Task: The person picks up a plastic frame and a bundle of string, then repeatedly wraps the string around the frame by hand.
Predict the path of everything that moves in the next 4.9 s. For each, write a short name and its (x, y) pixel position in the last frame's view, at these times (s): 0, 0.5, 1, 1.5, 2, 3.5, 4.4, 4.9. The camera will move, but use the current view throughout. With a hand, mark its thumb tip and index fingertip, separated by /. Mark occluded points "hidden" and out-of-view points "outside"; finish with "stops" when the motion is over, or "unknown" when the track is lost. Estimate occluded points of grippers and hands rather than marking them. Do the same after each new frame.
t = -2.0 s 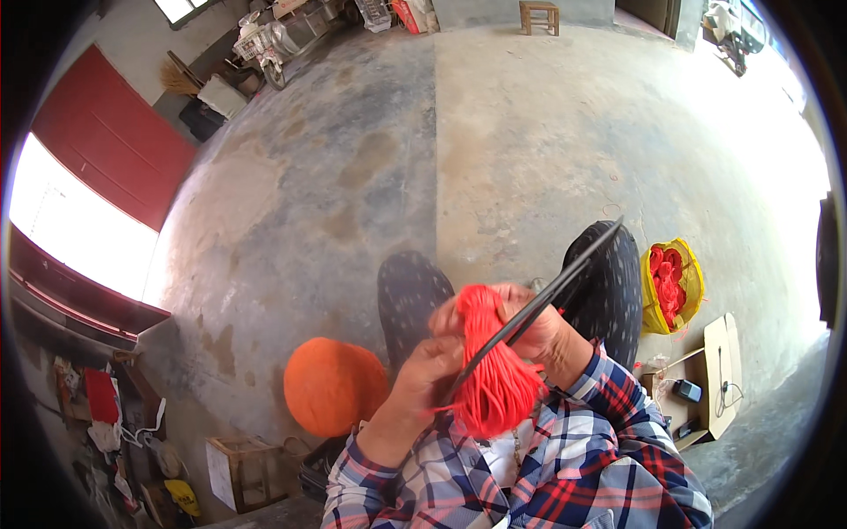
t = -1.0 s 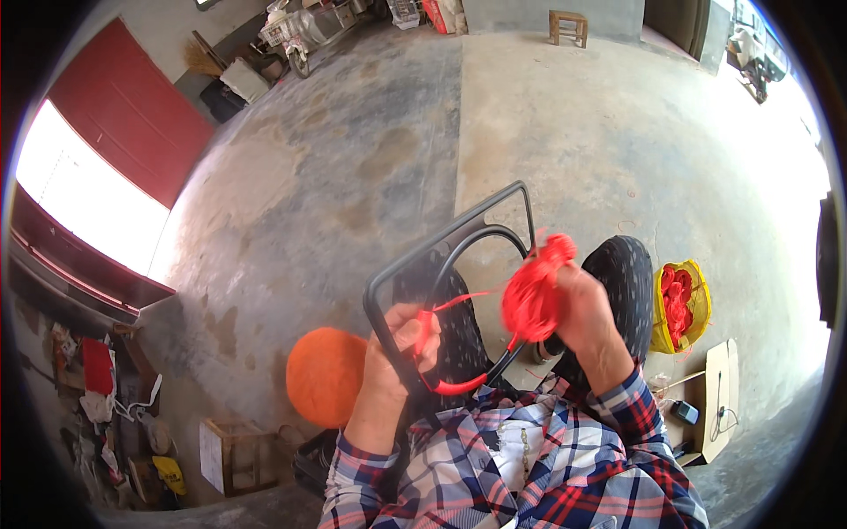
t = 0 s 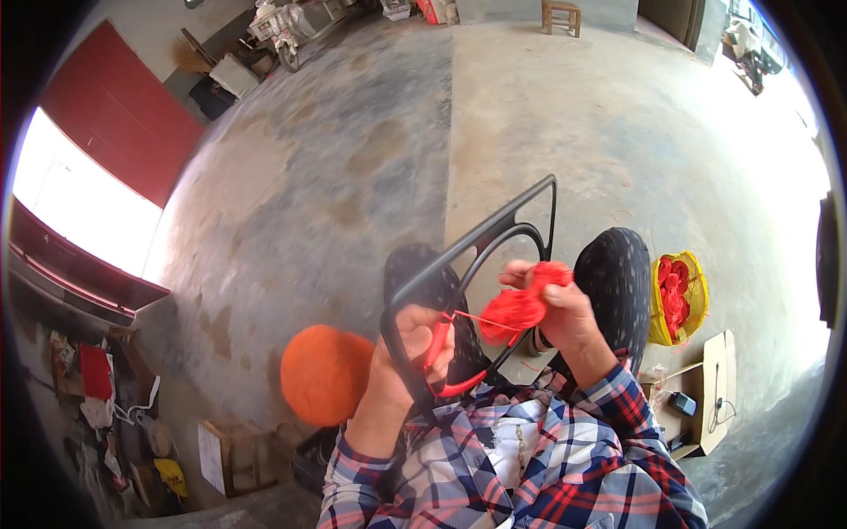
black plastic frame with inner ring: (479, 291) (429, 297) (484, 284) (493, 293) (440, 293) (448, 289) (495, 285) (482, 287)
bundle of red string: (523, 304) (575, 289) (464, 331) (501, 287) (607, 334) (615, 327) (477, 337) (529, 311)
left hand: (411, 328)/(441, 318) (377, 318)/(379, 300) (424, 327)/(446, 309) (405, 326)/(457, 324) (390, 338)/(387, 304) (399, 322)/(400, 298) (437, 330)/(453, 305) (422, 329)/(451, 317)
right hand: (552, 288)/(522, 267) (600, 242)/(578, 245) (479, 295)/(479, 291) (545, 279)/(514, 264) (645, 284)/(608, 301) (656, 284)/(608, 309) (511, 284)/(498, 289) (558, 285)/(526, 274)

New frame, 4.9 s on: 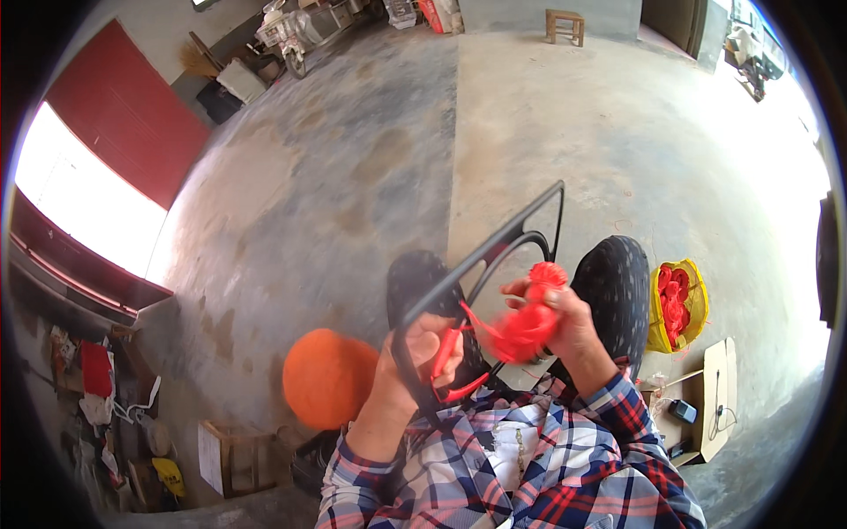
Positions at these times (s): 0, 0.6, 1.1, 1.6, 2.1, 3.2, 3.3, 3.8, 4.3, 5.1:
black plastic frame with inner ring: (482, 294) (449, 291) (497, 290) (485, 290) (457, 288) (478, 293) (481, 296) (451, 296) (496, 286) (438, 291)
bundle of red string: (528, 317) (524, 304) (473, 340) (517, 316) (529, 305) (534, 324) (532, 332) (583, 271) (473, 330) (646, 326)
left hand: (423, 334)/(452, 322) (409, 329)/(411, 307) (447, 328)/(467, 303) (414, 319)/(450, 321) (410, 325)/(421, 307) (430, 333)/(449, 310) (441, 341)/(445, 306) (400, 321)/(411, 302) (439, 323)/(458, 302) (380, 327)/(391, 305)
right hand: (556, 292)/(525, 281) (548, 268)/(523, 272) (505, 296)/(482, 301) (560, 297)/(525, 281) (550, 271)/(521, 265) (592, 313)/(554, 298) (589, 323)/(543, 309) (620, 235)/(597, 228) (503, 298)/(498, 288) (684, 269)/(651, 295)

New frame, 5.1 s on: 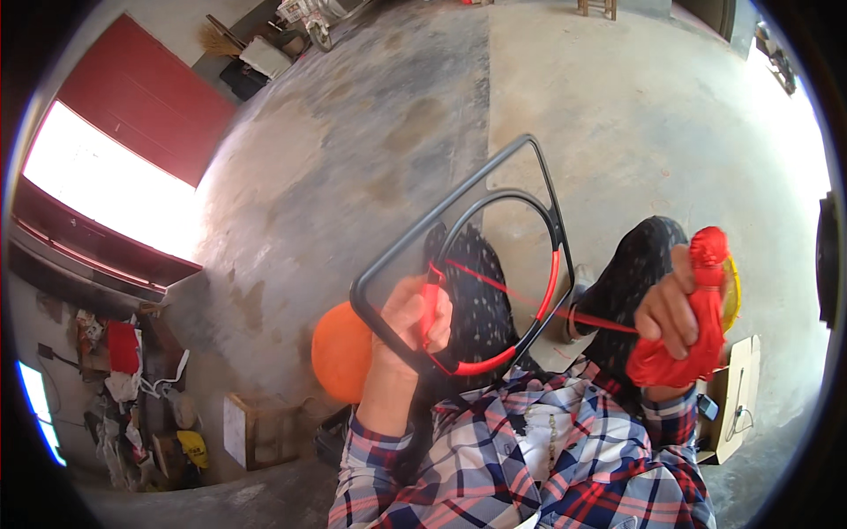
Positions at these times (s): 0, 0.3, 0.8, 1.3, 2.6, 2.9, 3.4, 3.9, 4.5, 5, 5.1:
black plastic frame with inner ring: (476, 264) (462, 272) (474, 273) (479, 275) (485, 268) (516, 259) (582, 306) (494, 267) (515, 263) (578, 286) (572, 281)
bundle of red string: (688, 317) (686, 326) (664, 313) (670, 310) (627, 300) (527, 339) (541, 345) (658, 311) (548, 323) (527, 331) (534, 304)
left hand: (413, 301)/(426, 278) (403, 300)/(402, 264) (406, 281)/(433, 311) (412, 289)/(435, 311) (428, 285)/(449, 285) (429, 290)/(487, 289) (497, 321)/(523, 299) (448, 312)/(454, 278) (458, 312)/(476, 283) (474, 319)/(514, 307) (472, 293)/(513, 298)
right hand: (730, 260)/(696, 284) (715, 281)/(677, 303) (679, 267)/(653, 287) (685, 267)/(658, 284) (641, 262)/(625, 266) (533, 324)/(513, 290) (558, 296)/(500, 282) (716, 256)/(671, 273) (556, 322)/(534, 278) (549, 277)/(514, 274) (554, 267)/(525, 258)

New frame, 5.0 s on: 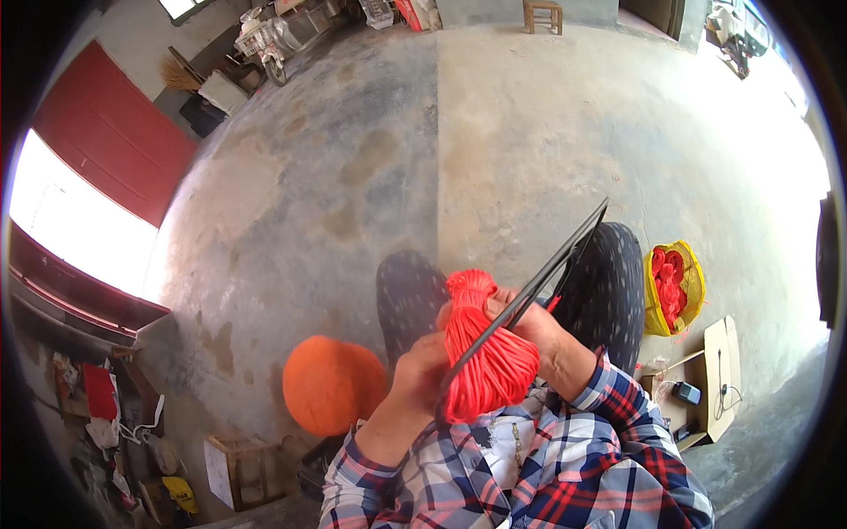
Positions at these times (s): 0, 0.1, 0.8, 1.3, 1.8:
black plastic frame with inner ring: (527, 299) (523, 295) (425, 292) (481, 274) (503, 287)
bundle of red string: (482, 346) (488, 321) (590, 313) (464, 319) (465, 285)
left hand: (428, 339)/(467, 325) (426, 316)/(467, 317) (387, 333)/(382, 300) (443, 322)/(457, 298) (417, 320)/(469, 318)
right hand: (497, 293)/(464, 294) (502, 283)/(475, 278) (604, 265)/(569, 279) (466, 313)/(463, 283) (519, 279)/(490, 265)

